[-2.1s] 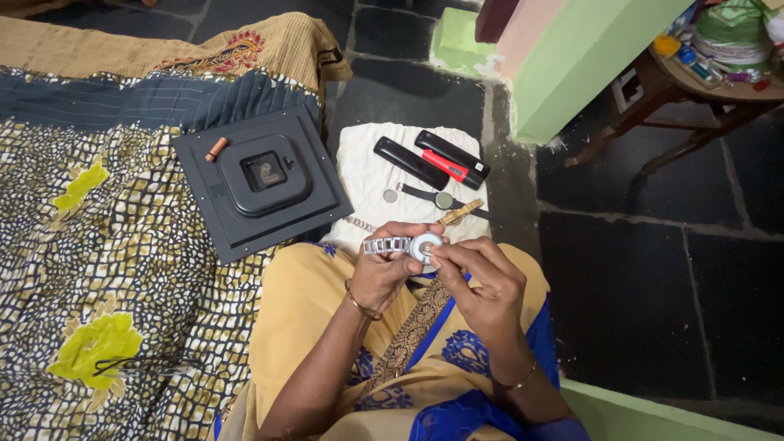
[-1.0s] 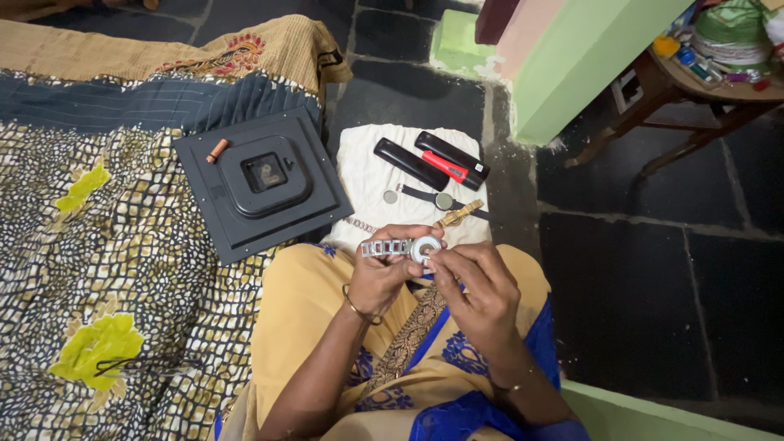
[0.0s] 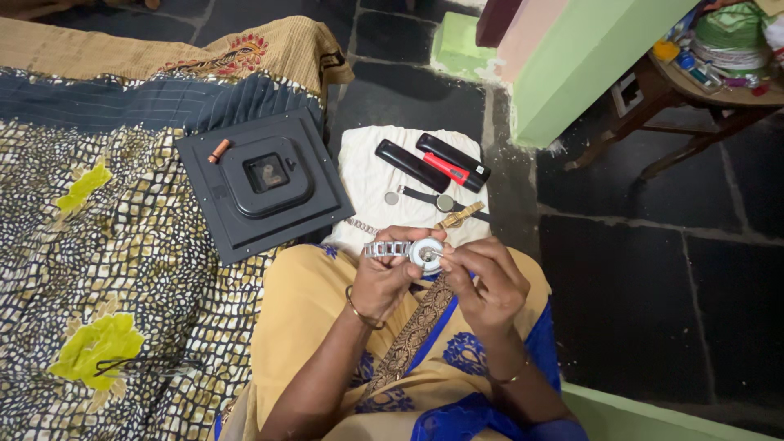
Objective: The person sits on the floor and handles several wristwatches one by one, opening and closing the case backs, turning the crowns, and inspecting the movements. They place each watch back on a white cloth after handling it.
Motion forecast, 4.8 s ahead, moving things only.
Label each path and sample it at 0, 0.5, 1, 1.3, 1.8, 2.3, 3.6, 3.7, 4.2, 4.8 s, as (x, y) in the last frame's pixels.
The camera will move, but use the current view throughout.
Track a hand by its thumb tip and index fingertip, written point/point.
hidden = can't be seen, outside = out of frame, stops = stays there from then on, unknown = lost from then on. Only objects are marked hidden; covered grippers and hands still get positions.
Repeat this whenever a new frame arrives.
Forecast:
left hand: (422, 267)/(423, 233) (420, 268)/(421, 236) (419, 271)/(422, 236) (420, 270)/(424, 236) (418, 268)/(425, 235) (420, 266)/(427, 234) (424, 269)/(418, 238) (422, 270)/(418, 237) (419, 264)/(420, 220) (404, 251)/(422, 223)
right hand: (446, 261)/(451, 251) (442, 267)/(443, 255) (442, 265)/(441, 252) (444, 265)/(442, 253) (440, 262)/(441, 250) (439, 261)/(439, 249) (433, 260)/(439, 255) (438, 261)/(448, 255) (459, 250)/(462, 243) (445, 254)/(447, 243)

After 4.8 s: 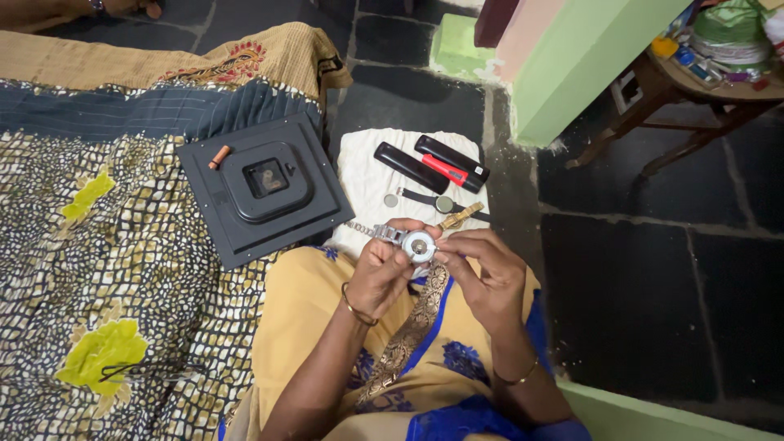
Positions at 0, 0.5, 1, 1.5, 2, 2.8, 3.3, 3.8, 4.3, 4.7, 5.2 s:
silver metal-link wristwatch with white open back: (419, 246) (420, 244) (421, 243) (418, 243) (421, 248) (423, 248) (426, 248) (426, 247) (424, 250) (426, 255) (425, 265)
left hand: (402, 253)/(419, 225) (407, 250)/(416, 222) (404, 247)/(426, 225) (394, 230)/(433, 228) (399, 230)/(432, 249) (403, 236)/(412, 248) (408, 239)/(413, 250) (406, 237)/(413, 249) (400, 233)/(420, 247) (408, 236)/(413, 250) (418, 241)/(417, 252)
right hand: (442, 256)/(444, 244) (444, 252)/(442, 238) (436, 257)/(436, 243) (442, 248)/(441, 238) (444, 247)/(441, 237) (443, 251)/(444, 238) (443, 251)/(442, 235) (440, 252)/(439, 237) (460, 245)/(457, 235) (458, 247)/(457, 235) (447, 266)/(443, 262)

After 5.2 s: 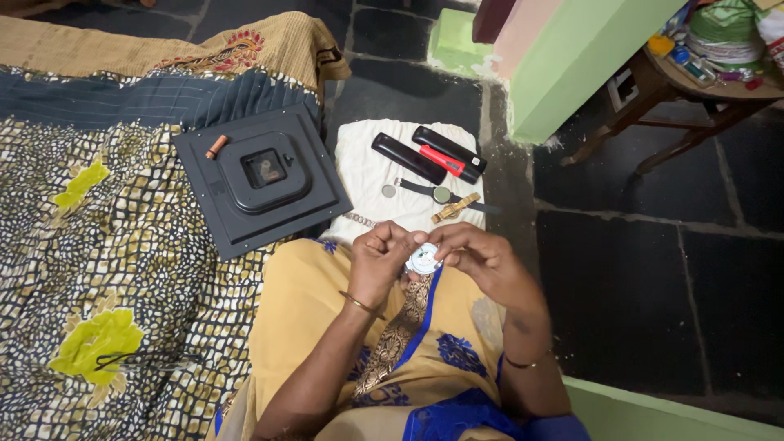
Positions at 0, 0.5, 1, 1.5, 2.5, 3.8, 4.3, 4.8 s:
silver metal-link wristwatch with white open back: (424, 258) (418, 263) (431, 216) (418, 236) stops
thin metal pin tool: hidden hidden hidden (452, 252) (438, 238) hidden (433, 242) (440, 240)
left hand: (417, 235)/(416, 245) (416, 230)/(412, 237) (420, 229)/(437, 206) (401, 242)/(430, 215) (405, 232)/(440, 217) (419, 240)/(435, 214) (416, 235)/(437, 216) (405, 237)/(436, 218)
right hand: (446, 261)/(442, 256) (438, 265)/(433, 266) (447, 229)/(443, 223) (464, 250)/(460, 241) (447, 244)/(444, 229) (442, 241)/(441, 227) (446, 248)/(440, 235) (449, 245)/(443, 231)

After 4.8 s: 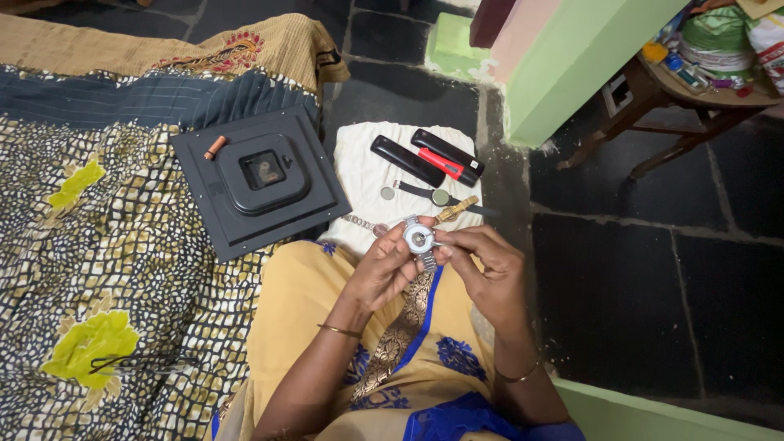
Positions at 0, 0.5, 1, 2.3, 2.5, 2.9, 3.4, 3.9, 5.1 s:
silver metal-link wristwatch with white open back: (419, 238) (422, 240) (424, 240) (425, 242) (424, 243) (425, 243) (426, 244) (424, 240) (431, 250)
left hand: (402, 241)/(433, 222) (410, 243)/(430, 221) (416, 247)/(430, 220) (417, 247)/(432, 223) (414, 249)/(430, 224) (415, 253)/(429, 224) (418, 254)/(430, 224) (422, 253)/(427, 221) (427, 257)/(436, 231)

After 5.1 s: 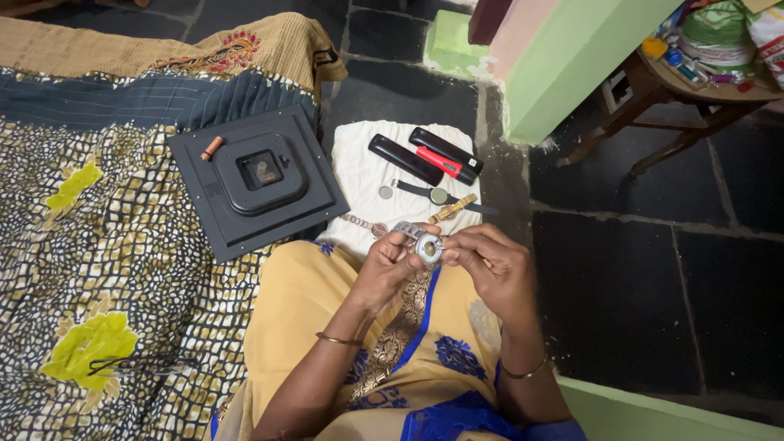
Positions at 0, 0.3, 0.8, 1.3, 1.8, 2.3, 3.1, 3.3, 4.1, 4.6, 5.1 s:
silver metal-link wristwatch with white open back: (429, 249) (429, 249) (429, 247) (429, 247) (427, 246) (424, 241) (427, 244) (428, 245) (413, 222) (393, 214) (384, 210)
left hand: (424, 257)/(434, 230) (423, 257)/(435, 231) (423, 255)/(435, 231) (421, 252)/(434, 230) (420, 250)/(434, 229) (417, 242)/(430, 223) (422, 247)/(433, 225) (421, 249)/(433, 227) (406, 226)/(419, 209) (389, 214)/(395, 202) (388, 205)/(389, 200)
right hand: (449, 251)/(446, 240) (450, 251)/(446, 241) (452, 248)/(448, 241) (452, 244)/(447, 239) (451, 245)/(445, 238) (449, 242)/(445, 235) (450, 245)/(443, 236) (454, 243)/(445, 236) (444, 219)/(440, 216) (419, 200)/(403, 206) (413, 199)/(399, 204)

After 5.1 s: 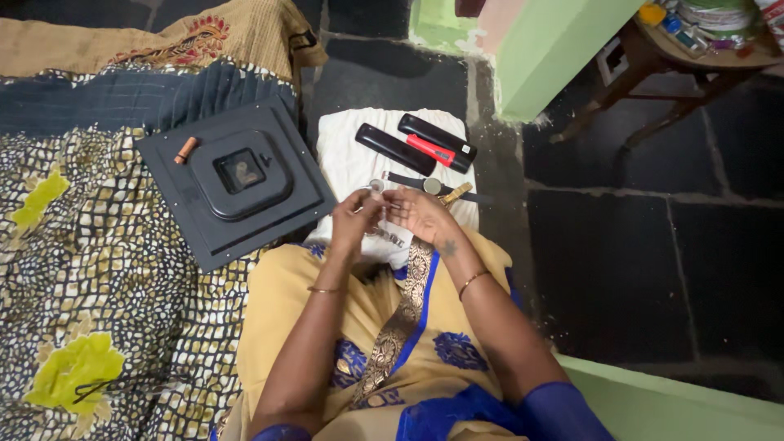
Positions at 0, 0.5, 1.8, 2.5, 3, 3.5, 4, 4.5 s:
left hand: (377, 199)/(377, 192) (353, 190)/(356, 178) (382, 198)/(397, 205) (422, 239)/(421, 238) (408, 240)/(405, 237) (320, 196)/(325, 195) stops
right hand: (402, 189)/(388, 195) (414, 197)/(408, 182) (428, 174)/(420, 185) (377, 166)/(378, 179) (394, 163)/(394, 163) (384, 183)/(377, 183) (379, 188)/(384, 177) (380, 196)/(380, 187)

